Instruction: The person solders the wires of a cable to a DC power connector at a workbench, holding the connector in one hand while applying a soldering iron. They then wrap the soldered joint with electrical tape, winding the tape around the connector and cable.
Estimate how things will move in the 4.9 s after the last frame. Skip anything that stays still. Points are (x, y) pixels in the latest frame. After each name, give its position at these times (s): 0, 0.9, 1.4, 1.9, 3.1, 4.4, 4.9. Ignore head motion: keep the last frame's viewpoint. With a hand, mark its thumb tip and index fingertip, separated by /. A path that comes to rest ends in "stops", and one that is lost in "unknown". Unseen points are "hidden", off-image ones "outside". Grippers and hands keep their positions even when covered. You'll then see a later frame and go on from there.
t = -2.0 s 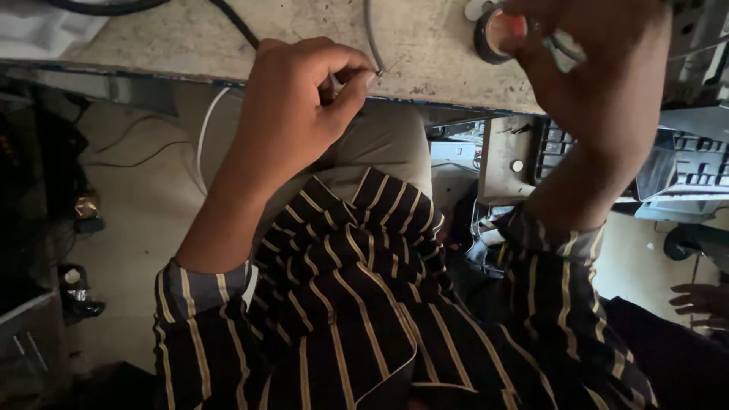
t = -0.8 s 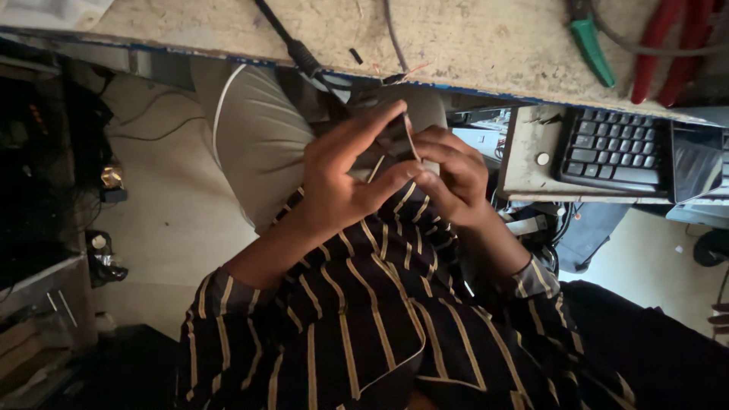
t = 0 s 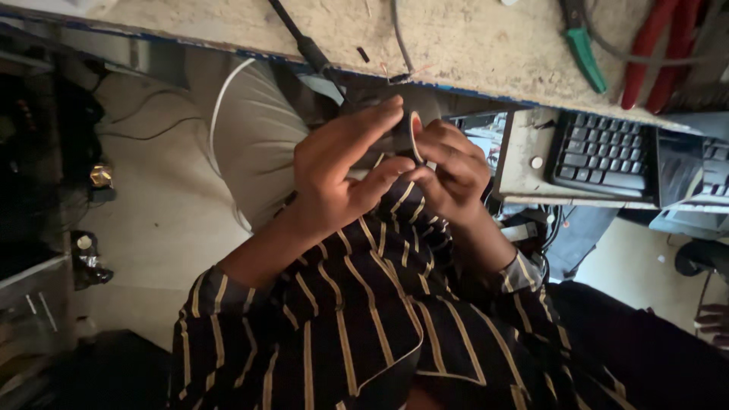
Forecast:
roll of black electrical tape: (409, 138) (411, 114) (436, 107) (428, 114) (403, 158) (402, 143) (406, 145)
left hand: (411, 162)/(397, 107) (404, 140)/(398, 106) (416, 133)/(420, 117) (395, 120)/(394, 122) (392, 146)/(396, 137) (404, 139)/(399, 120) (403, 121)/(396, 113)
right hand: (405, 174)/(411, 141) (395, 167)/(422, 116) (394, 154)/(424, 122) (395, 161)/(421, 130) (398, 184)/(410, 164) (402, 166)/(406, 150) (409, 164)/(409, 149)

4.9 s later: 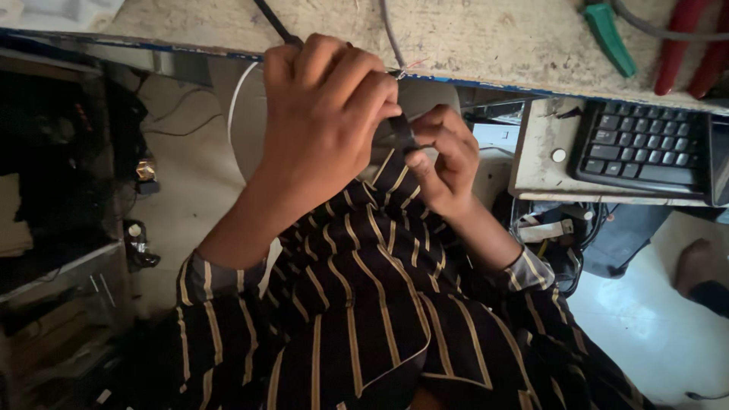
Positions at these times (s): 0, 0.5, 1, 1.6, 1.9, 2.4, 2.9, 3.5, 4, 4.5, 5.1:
roll of black electrical tape: (401, 132) (403, 125) (402, 115) (398, 119) (395, 119) (391, 120) (378, 124) (358, 134) (342, 63) (353, 73) (338, 47)
gray cable with stripped wires: (390, 33) (390, 33) (387, 26) (383, 27) (378, 28) (375, 34) (359, 42) (334, 52) (337, 40) (341, 37) hidden
thick black cable with connector: (276, 23) (276, 23) (270, 18) (274, 23) (276, 30) (280, 37) (270, 46) (260, 49) (251, 48) (251, 51) (254, 55)
left hand: (392, 106)/(382, 98) (396, 88)/(384, 79) (391, 72)/(380, 79) (388, 78)/(376, 84) (389, 85)/(376, 85) (388, 89)/(373, 87) (380, 95)/(363, 92) (348, 106)/(338, 109) (363, 114)/(347, 113) (353, 115)/(334, 115) (351, 103)/(335, 90)
right hand: (406, 154)/(409, 137) (410, 150)/(411, 133) (409, 141)/(408, 124) (406, 143)/(402, 129) (404, 144)/(400, 128) (396, 142)/(393, 125) (388, 138)/(386, 118) (361, 117)/(364, 101) (371, 101)/(368, 63) (402, 115)/(344, 69) (367, 69)/(336, 47)

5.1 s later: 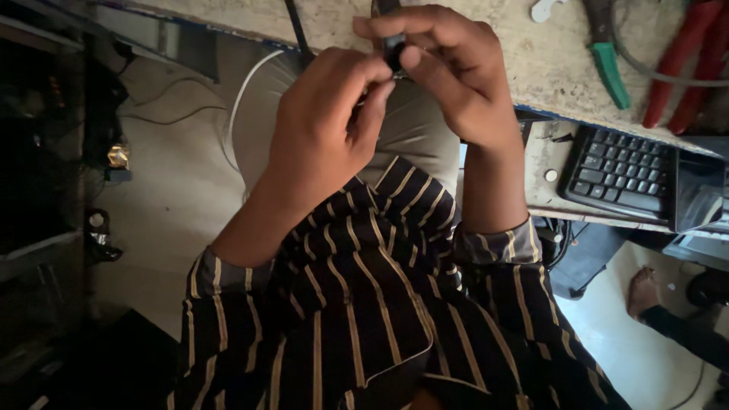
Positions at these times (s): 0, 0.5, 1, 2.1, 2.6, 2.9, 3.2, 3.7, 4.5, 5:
roll of black electrical tape: (387, 30) (393, 29) (398, 28) (377, 16) (381, 81) (398, 115) (390, 130) (391, 132) (378, 95) (385, 97)
gray cable with stripped wires: hidden hidden hidden hidden (382, 13) (387, 29) (390, 47) (393, 58) (388, 60) (392, 55)
thick black cable with connector: (297, 28) (295, 23) (299, 21) (295, 12) (289, 2) (294, 14) (300, 29) (304, 36) (304, 45) (309, 44)
left hand: (390, 85)/(381, 68) (383, 83)/(379, 68) (366, 80)/(378, 65) (379, 78)/(374, 73) (367, 75)/(356, 72) (369, 91)/(373, 63) (369, 116)/(380, 88) (386, 111)/(387, 105) (389, 120)/(391, 104) (368, 110)/(366, 82)
right hand: (410, 54)/(386, 29) (408, 45)/outside (407, 31)/outside (393, 14)/outside (395, 125)/(425, 101) (399, 150)/(424, 117) (397, 166)/(416, 136) (404, 150)/(402, 136) (393, 116)/(390, 97) (388, 122)/(400, 106)

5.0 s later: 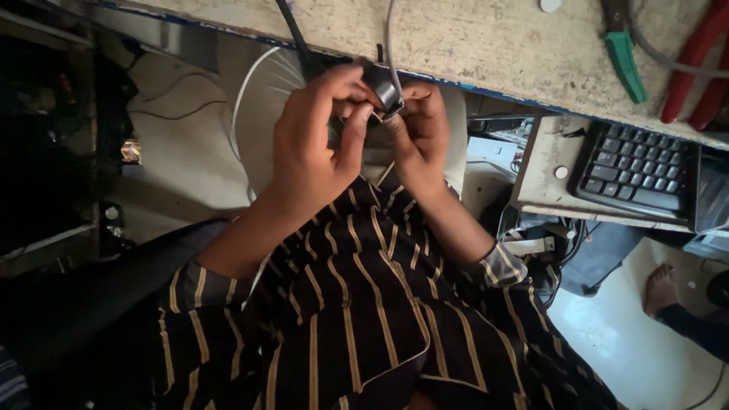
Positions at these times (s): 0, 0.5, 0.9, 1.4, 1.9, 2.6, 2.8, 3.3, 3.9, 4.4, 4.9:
roll of black electrical tape: (382, 89) (382, 105) (396, 90) (424, 56) (447, 77) (436, 111) (428, 101) (424, 99) (424, 111) (390, 88) (372, 86)
gray cable with stripped wires: (388, 43) (391, 23) (401, 15) outside outside (411, 0) (412, 3) (405, 8) (410, 24) (406, 28) (378, 34)
thick black cable with connector: (296, 33) (292, 29) (285, 18) outside outside outside (282, 2) (292, 2) (296, 12) (297, 17) (294, 22)
left hand: (362, 103)/(357, 73) (366, 98)/(385, 59) (380, 106)/(388, 65) (409, 104)/(397, 88) (416, 96)/(407, 70) (404, 91)/(407, 73) (400, 85)/(403, 69) (413, 101)/(404, 79) (415, 99)/(413, 88) (408, 114)/(407, 98) (371, 104)/(360, 49)
right hand: (387, 114)/(399, 98) (429, 122)/(452, 113) (399, 116)/(433, 72) (431, 94)/(483, 41) (465, 106)/(476, 61) (449, 126)/(448, 135) (444, 120)/(443, 114) (436, 114)/(437, 105) (439, 121)/(432, 121) (410, 107)/(401, 89) (392, 114)/(395, 93)

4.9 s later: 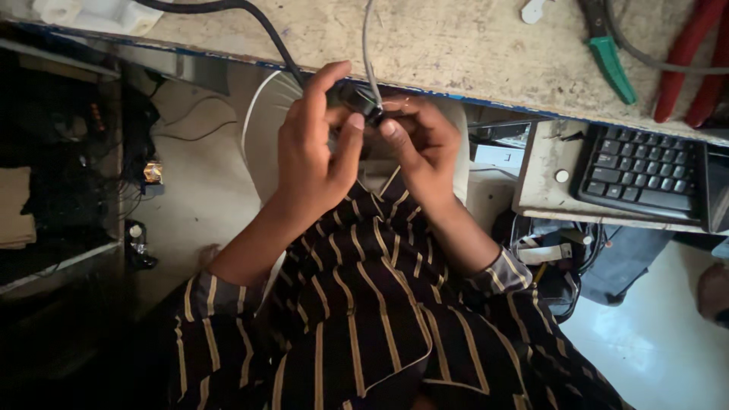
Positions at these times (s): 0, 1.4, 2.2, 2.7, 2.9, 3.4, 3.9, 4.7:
roll of black electrical tape: (361, 100) (379, 96) (376, 93) (398, 58) (407, 57) (416, 59) (436, 117) (416, 106)
gray cable with stripped wires: (367, 51) (387, 44) (375, 32) (387, 12) (390, 9) (402, 11) (392, 35) (385, 36)
left hand: (359, 117)/(345, 66) (370, 121)/(368, 91) (395, 109)/(379, 68) (410, 113)/(357, 60) (408, 103)/(377, 86) (400, 89)/(390, 77) (388, 94)/(382, 81) (377, 108)/(380, 93)
right hand: (384, 127)/(386, 106) (415, 100)/(417, 96) (400, 108)/(411, 77) (404, 84)/(428, 61) (410, 86)/(432, 64) (406, 68)/(418, 55) (414, 139)/(439, 101) (435, 122)/(431, 96)

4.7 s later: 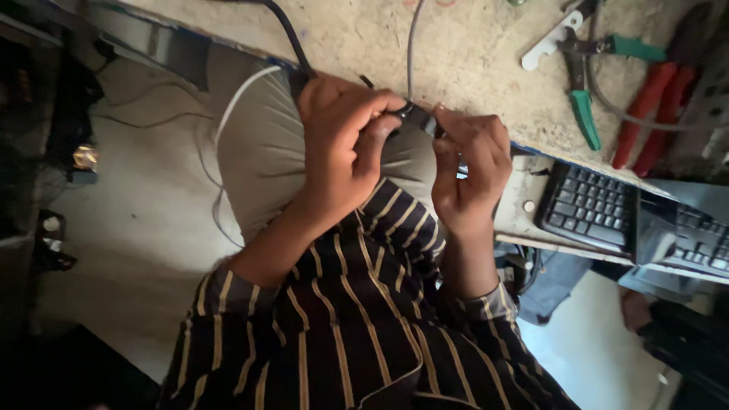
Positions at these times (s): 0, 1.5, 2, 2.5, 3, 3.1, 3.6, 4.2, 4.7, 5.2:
roll of black electrical tape: (424, 121) (397, 120) (376, 108) (371, 117) (366, 110) (366, 113) (365, 103) (382, 107) (398, 117) (417, 133)
gray cable with stripped wires: (411, 49) (394, 42) (389, 51) (391, 57) (388, 59) (390, 63) (386, 59) (396, 53) (399, 51) (408, 50)
thick black cable with connector: (294, 41) (291, 23) (271, 2) (268, 4) (265, 6) (267, 11) (280, 23) (286, 33) (292, 35) (295, 39)
left hand: (391, 117)/(399, 103) (381, 123)/(394, 101) (370, 125)/(367, 85) (362, 127)/(365, 108) (356, 117)/(358, 92) (352, 117)/(356, 92) (343, 93)/(378, 71) (370, 107)/(405, 100) (362, 98)/(370, 77) (397, 103)/(392, 64)
right hand: (439, 139)/(440, 114) (412, 131)/(422, 114) (405, 131)/(417, 114) (419, 138)/(392, 115) (408, 111)/(403, 114) (407, 112)/(400, 114) (405, 118)/(403, 111) (398, 133)/(415, 117) (414, 122)/(419, 119) (423, 121)/(420, 120)

